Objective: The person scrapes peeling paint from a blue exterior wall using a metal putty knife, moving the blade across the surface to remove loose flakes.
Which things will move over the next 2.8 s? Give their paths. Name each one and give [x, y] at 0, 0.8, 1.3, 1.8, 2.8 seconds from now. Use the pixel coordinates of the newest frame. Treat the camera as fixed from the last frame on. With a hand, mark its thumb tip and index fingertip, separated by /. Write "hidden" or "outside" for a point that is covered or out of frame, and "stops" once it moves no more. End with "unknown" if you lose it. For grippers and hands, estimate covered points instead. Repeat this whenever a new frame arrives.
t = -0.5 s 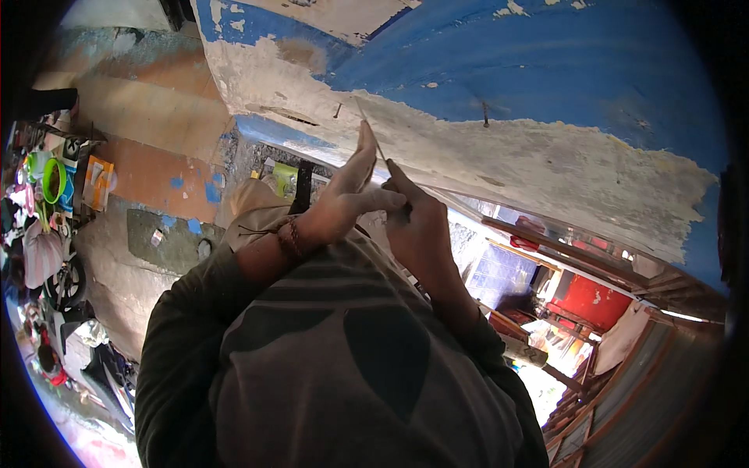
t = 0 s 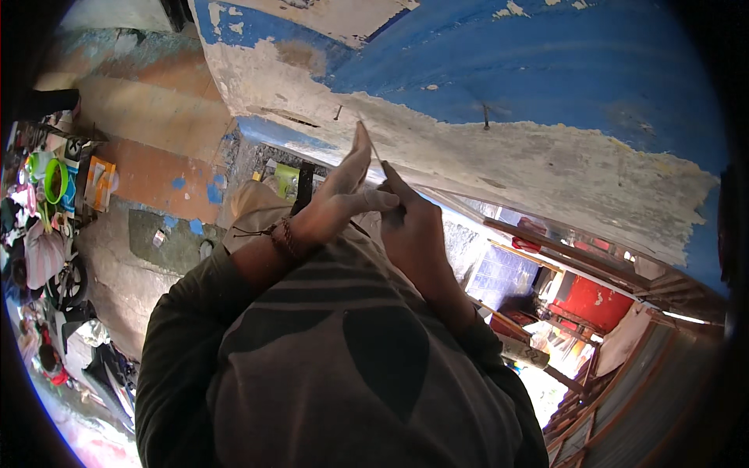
metal putty knife: [376, 153] [377, 145] [373, 141] [381, 133] [364, 145]
left hand: [392, 199]/[364, 130] [396, 194]/[370, 122] [396, 190]/[370, 115] [396, 199]/[371, 115] [395, 216]/[362, 121]
right hand: [390, 199]/[387, 161] [391, 195]/[390, 160] [396, 189]/[390, 148] [400, 190]/[397, 153] [375, 198]/[379, 166]

